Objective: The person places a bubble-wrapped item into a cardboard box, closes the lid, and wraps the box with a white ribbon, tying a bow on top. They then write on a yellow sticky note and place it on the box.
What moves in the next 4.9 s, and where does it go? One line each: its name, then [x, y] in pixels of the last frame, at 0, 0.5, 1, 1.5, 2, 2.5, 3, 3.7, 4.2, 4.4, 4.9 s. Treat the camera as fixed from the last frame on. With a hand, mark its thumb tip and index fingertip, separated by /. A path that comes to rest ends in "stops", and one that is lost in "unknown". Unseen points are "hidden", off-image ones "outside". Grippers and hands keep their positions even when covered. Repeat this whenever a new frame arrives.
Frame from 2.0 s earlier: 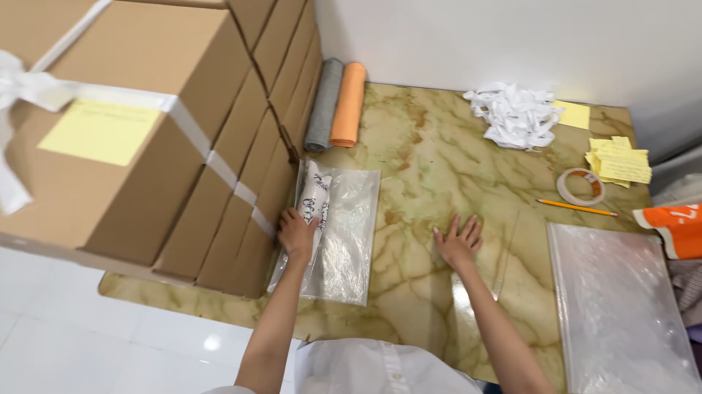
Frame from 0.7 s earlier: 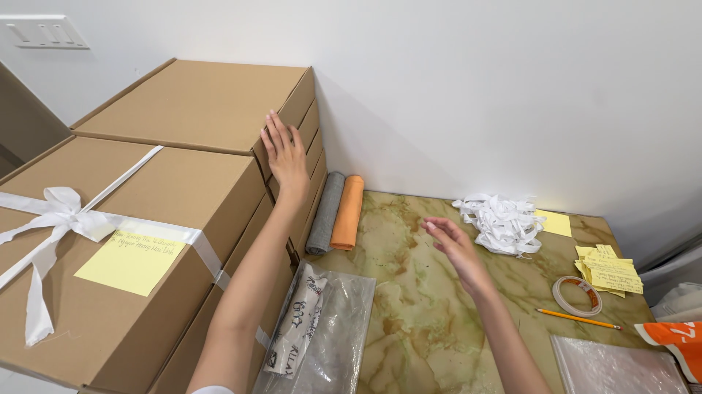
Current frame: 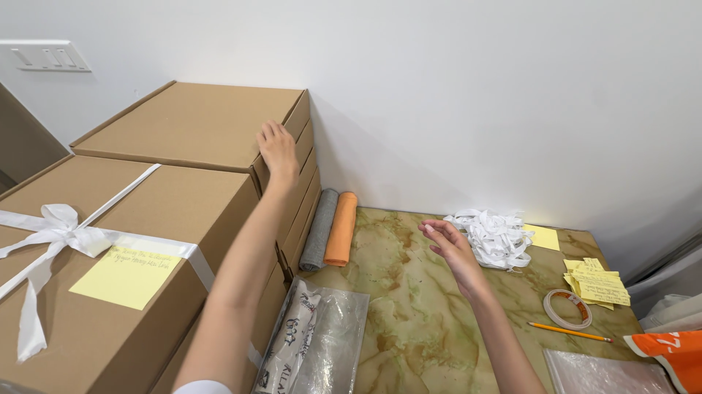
plain brown cardboard mailer box: [197, 126] [293, 135] [387, 174] [443, 258] [432, 320] [441, 297] [447, 302] [450, 276] [453, 238] stops
left hand: [276, 142]/[275, 132] [388, 146]/[384, 135] [500, 240]/[510, 239] [409, 287]/[405, 271] [357, 311]/[347, 321] [372, 295]/[366, 301] [387, 292]/[374, 305] [362, 277]/[361, 261] [362, 199]/[354, 194] [369, 206]/[364, 200] [367, 227]/[368, 222]
right hand: [426, 229]/[423, 223] [451, 218]/[437, 213] [507, 226]/[475, 227] [545, 315]/[517, 310] [533, 349]/[512, 349] [543, 359]/[530, 360] [535, 366]/outside [600, 249]/[595, 255] [560, 233]/[553, 227] [569, 229]/[564, 223] [548, 252]/[534, 240]

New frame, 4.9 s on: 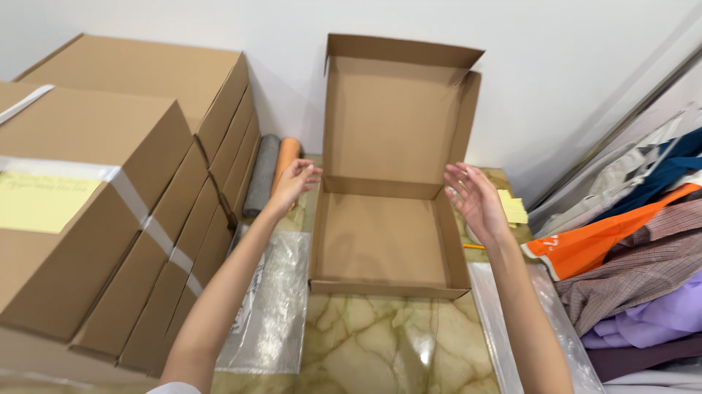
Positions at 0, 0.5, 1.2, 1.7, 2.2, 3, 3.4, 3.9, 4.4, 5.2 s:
plain brown cardboard mailer box: [392, 181] [392, 181] [392, 181] [392, 181] [392, 181] [392, 181] [392, 181] [392, 181] [394, 201] [379, 246]
clear plastic bag with rolled white printed cloth: [269, 301] [269, 301] [269, 301] [263, 295] [259, 271] [380, 245] [389, 224] [384, 222] [384, 222] hidden
left hand: [313, 166]/[313, 162] [260, 271]/[233, 265] [252, 283]/[235, 271] [259, 281]/[232, 269] [272, 248]/[258, 237] [380, 229]/[371, 218] [384, 206]/[393, 192] [331, 171]/[328, 159] [327, 195]/[327, 188] [307, 232]/[308, 229]
right hand: [469, 172]/[459, 164] [384, 260]/[385, 256] [378, 280]/[380, 288] [378, 279]/[380, 288] [367, 270]/[369, 271] [416, 248]/[411, 251] [402, 248]/[398, 248] [418, 236]/[439, 253] [462, 249]/[463, 241] [472, 259]/[459, 249]

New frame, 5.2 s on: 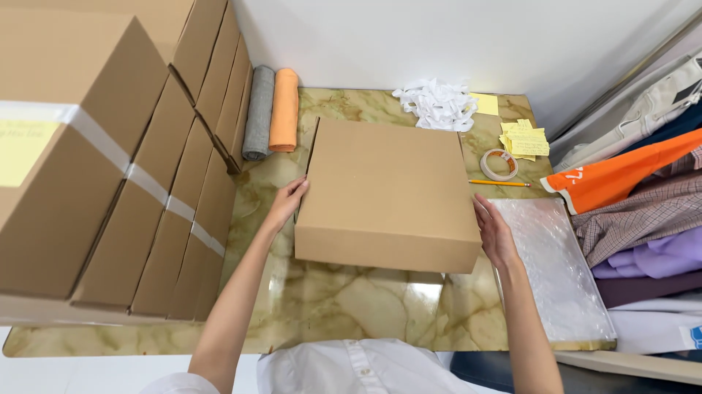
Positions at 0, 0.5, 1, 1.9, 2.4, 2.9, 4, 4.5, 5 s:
long white ribbon: hidden hidden hidden hidden hidden hidden hidden [434, 123] [450, 108]
left hand: [308, 181]/[309, 177] [306, 208]/[302, 199] [311, 225]/[292, 236] [314, 227]/[300, 235] [311, 227]/[300, 233] [330, 204]/[309, 192] [374, 123]/[365, 120] [367, 115]/[366, 120] [367, 116]/[367, 123]
right hand: [491, 204]/[476, 193] [467, 229]/[485, 208] [451, 240]/[459, 249] [352, 265]/[358, 218] [389, 221]/[398, 209] [473, 216]/[472, 215] [444, 134]/[445, 125] [427, 132]/[429, 128] [449, 104]/[447, 96]

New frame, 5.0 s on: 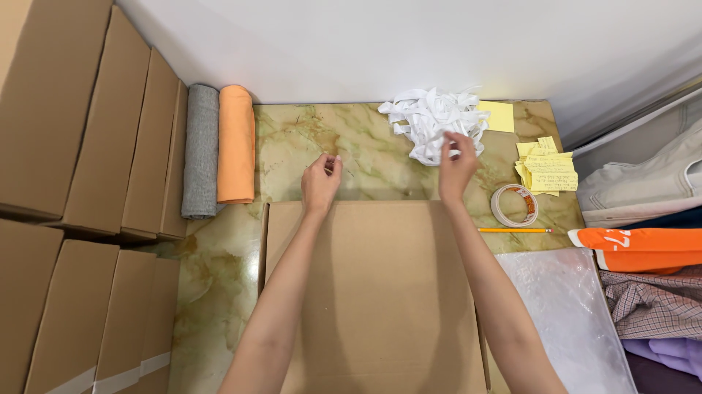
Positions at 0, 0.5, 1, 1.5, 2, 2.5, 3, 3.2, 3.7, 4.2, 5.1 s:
long white ribbon: [450, 150] [415, 159] [387, 149] [392, 144] [350, 143] [393, 145] [355, 140] [332, 148] [389, 172] [397, 158] [328, 156]
left hand: [338, 160]/[338, 166] [416, 143]/[415, 148] [337, 149]/[337, 147] [400, 152]/[385, 138] [296, 142]/[284, 142] [416, 150]/[412, 157] [269, 145]/[274, 135] [304, 129]/[309, 130] [355, 143]/[369, 160] [403, 145]/[402, 164] [308, 153]/[329, 170]
right hand: [448, 144]/[446, 133] [416, 173]/[422, 164] [444, 136]/[442, 132] [419, 127]/[413, 120] [458, 110]/[453, 102] [396, 121]/[388, 119] [467, 116]/[462, 111] [455, 107]/[448, 102] [448, 113]/[441, 107] [409, 122]/[399, 119] [371, 139]/[351, 158]

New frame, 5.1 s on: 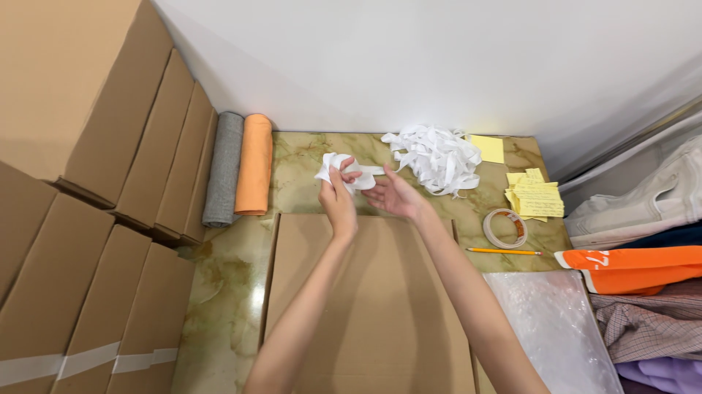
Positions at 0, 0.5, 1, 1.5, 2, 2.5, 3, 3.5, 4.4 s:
long white ribbon: [346, 173] [324, 184] [341, 191] [324, 192] [352, 240] outside outside outside outside
left hand: [331, 166]/[348, 181] [302, 183]/[324, 197] [339, 193]/[356, 211] [249, 198]/[263, 203] [320, 254]/[328, 270] outside outside outside outside
right hand: [383, 161]/[365, 179] [381, 158]/[361, 177] [380, 150]/[353, 170] [481, 144]/[477, 144] [488, 229]/[468, 238] outside outside outside outside

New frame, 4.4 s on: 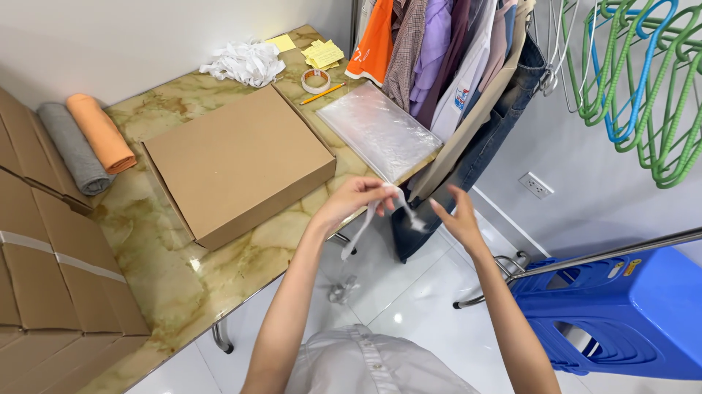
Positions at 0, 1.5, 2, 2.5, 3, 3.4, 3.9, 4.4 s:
long white ribbon: [389, 195] [401, 223] [390, 227] [387, 228] [385, 222] [379, 233] [375, 233] [356, 222]
left hand: [394, 191]/[398, 196] [396, 218]/[399, 221] [405, 220]/[407, 225] [401, 222]/[403, 226] [371, 214]/[373, 221] [383, 229]/[383, 234] [377, 227]/[379, 233] [326, 224]/[328, 229]
right hand: [431, 203]/[448, 188] [419, 230]/[435, 237] [395, 221]/[404, 236] [400, 206]/[385, 216] [406, 226]/[423, 238] [383, 214]/[383, 229] [375, 218]/[383, 234] [382, 212]/[396, 225]

